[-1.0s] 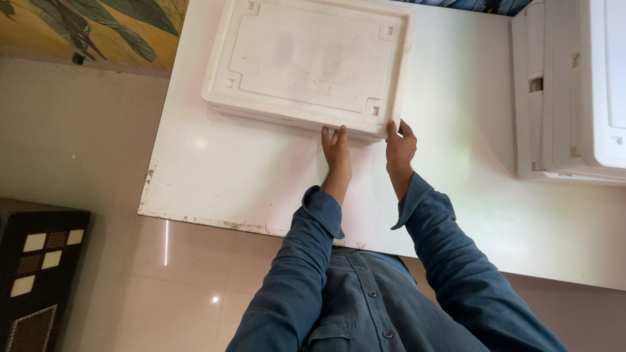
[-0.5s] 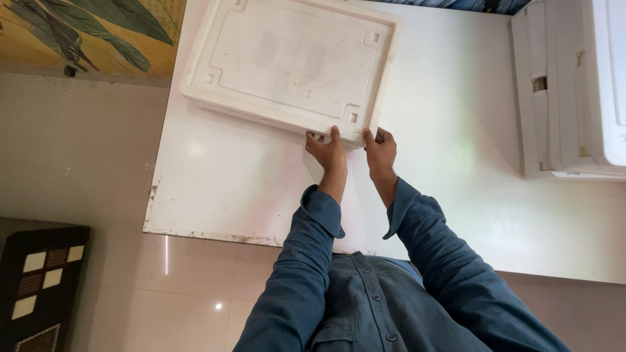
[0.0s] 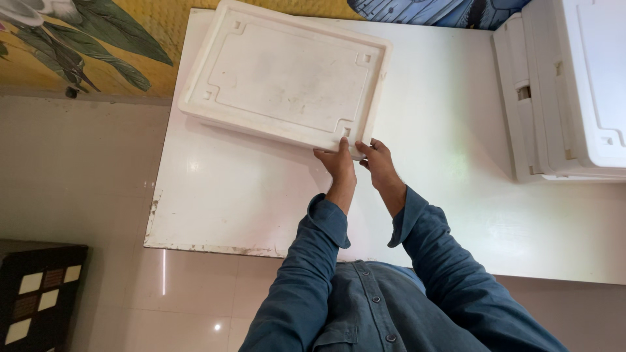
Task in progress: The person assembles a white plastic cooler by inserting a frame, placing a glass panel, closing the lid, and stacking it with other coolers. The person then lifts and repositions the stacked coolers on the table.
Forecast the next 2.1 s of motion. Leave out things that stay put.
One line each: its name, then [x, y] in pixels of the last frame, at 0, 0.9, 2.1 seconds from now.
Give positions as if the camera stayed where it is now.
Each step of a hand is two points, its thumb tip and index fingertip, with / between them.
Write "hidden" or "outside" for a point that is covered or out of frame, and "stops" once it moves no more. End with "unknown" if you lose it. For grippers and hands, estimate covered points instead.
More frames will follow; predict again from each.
white rectangular plastic lid: [288, 76] [303, 77] [437, 102]
left hand: [344, 138]/[318, 147] [351, 142]/[329, 139] [416, 164]/[395, 143]
right hand: [359, 143]/[361, 142] [382, 135]/[375, 132] [450, 179]/[447, 174]

